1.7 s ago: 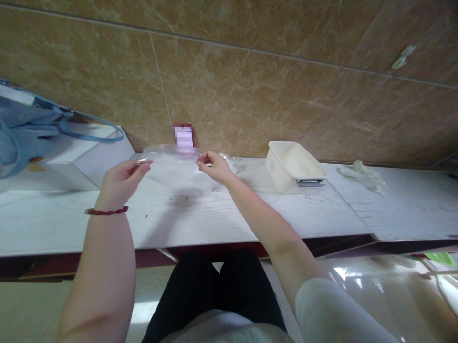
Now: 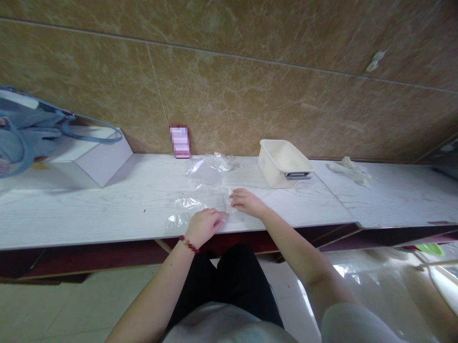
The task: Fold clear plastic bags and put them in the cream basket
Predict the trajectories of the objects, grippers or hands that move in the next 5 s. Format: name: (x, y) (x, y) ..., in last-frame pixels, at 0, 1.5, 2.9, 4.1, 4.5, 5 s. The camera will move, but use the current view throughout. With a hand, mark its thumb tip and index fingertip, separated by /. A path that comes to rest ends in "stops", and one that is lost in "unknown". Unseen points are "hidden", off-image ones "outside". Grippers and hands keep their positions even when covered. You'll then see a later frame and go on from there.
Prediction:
clear plastic bag: (200, 207) (212, 209) (214, 211) stops
left hand: (222, 218)/(226, 215) (208, 238)/(213, 235) (201, 233)/(204, 233) (204, 237)/(205, 225) (213, 230)/(211, 220) (196, 221)/(198, 219)
right hand: (234, 207)/(231, 207) (241, 215)/(237, 214) (243, 223)/(240, 222) (244, 222)/(242, 222) (246, 219)/(242, 217) (246, 217)/(243, 217)

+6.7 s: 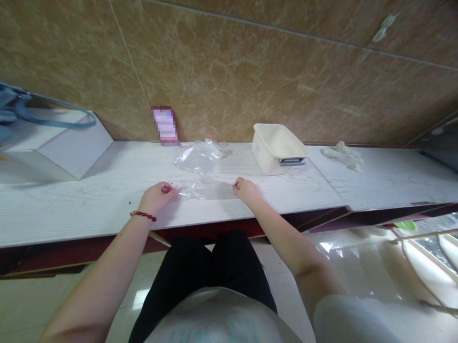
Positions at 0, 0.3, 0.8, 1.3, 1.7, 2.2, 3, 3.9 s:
left hand: (177, 190)/(172, 191) (177, 192)/(171, 192) (178, 191)/(172, 191) (178, 191)/(172, 189) (176, 193)/(170, 192) (201, 188)/(207, 182) (204, 189)/(204, 178) (189, 187)/(182, 177)
right hand: (234, 186)/(236, 186) (236, 186)/(239, 188) (241, 186)/(245, 182) (215, 190)/(212, 181) (207, 195)/(204, 184) (206, 196)/(205, 184) (213, 194)/(214, 180) (230, 184)/(233, 175)

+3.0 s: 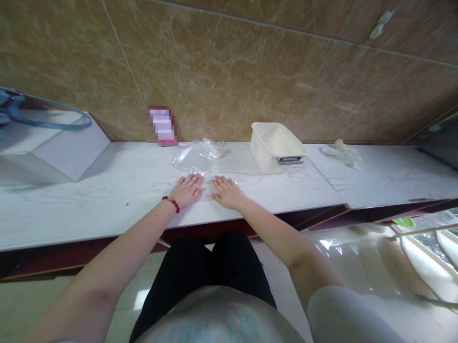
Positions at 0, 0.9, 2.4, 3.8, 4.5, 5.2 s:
left hand: (202, 189)/(202, 178) (187, 187)/(180, 177) (201, 182)/(207, 173) (194, 193)/(198, 193) (192, 203)/(197, 198) (179, 193)/(181, 184)
right hand: (211, 194)/(213, 180) (228, 184)/(231, 174) (211, 182)/(211, 181) (240, 191)/(235, 192) (229, 191)/(225, 184) (199, 210)/(198, 196)

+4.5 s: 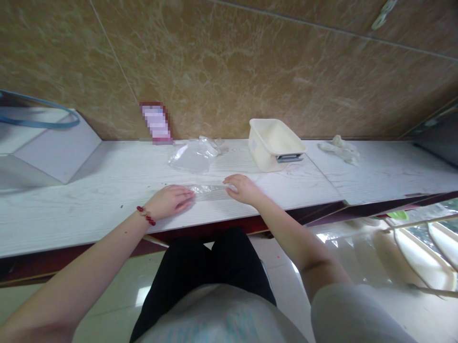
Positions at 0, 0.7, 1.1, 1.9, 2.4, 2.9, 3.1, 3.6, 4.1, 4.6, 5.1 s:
clear plastic bag: (208, 191) (199, 192) (200, 191) (198, 192) (198, 192) (200, 191) (207, 189) (212, 189) (213, 188) (213, 188) (214, 184)
left hand: (190, 204)/(195, 198) (176, 194)/(178, 184) (188, 192)/(185, 181) (179, 183)/(181, 183) (173, 187)/(173, 188) (178, 183)/(181, 182) (196, 186)/(201, 181) (204, 191)/(208, 183) (203, 190)/(205, 180) (200, 194)/(204, 180) (206, 189)/(207, 174)
right hand: (227, 190)/(223, 184) (197, 211)/(196, 196) stops

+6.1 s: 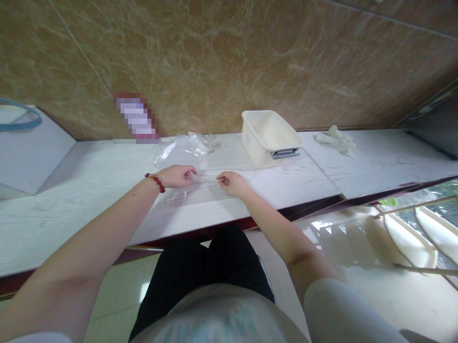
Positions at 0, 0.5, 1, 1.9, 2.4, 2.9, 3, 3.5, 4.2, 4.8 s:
clear plastic bag: (199, 186) (196, 188) (201, 189) (205, 188) (202, 192) (196, 192) (188, 193) (187, 195) (193, 194) (202, 192)
left hand: (191, 181)/(197, 175) (190, 177)/(189, 176) (190, 194)/(194, 192) (198, 188)/(198, 177) (195, 201)/(197, 186) (187, 205)/(190, 189) (182, 205)/(184, 190) (161, 198)/(156, 193) (201, 198)/(192, 182) (203, 200)/(192, 184)
right hand: (221, 183)/(217, 180) (220, 184)/(217, 180) (220, 185)/(217, 179) (222, 184)/(221, 183) (217, 179)/(214, 174) (183, 203)/(187, 184) (183, 204)/(186, 186) unknown

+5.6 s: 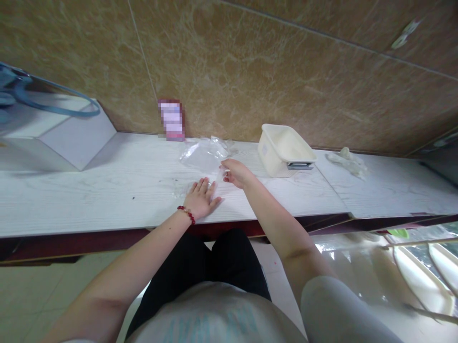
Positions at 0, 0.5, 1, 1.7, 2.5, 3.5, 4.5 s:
clear plastic bag: (213, 185) (203, 190) (195, 192) (193, 190) (192, 190) (200, 190) (197, 190)
left hand: (219, 198)/(211, 185) (222, 200)/(210, 188) (187, 187)/(181, 190) (184, 189)/(186, 185) (177, 193)/(179, 186) (207, 205)/(199, 186) (203, 200)/(198, 183)
right hand: (219, 163)/(220, 165) (190, 171)/(193, 174) (197, 179)/(192, 174) (200, 198)/(198, 187) unknown

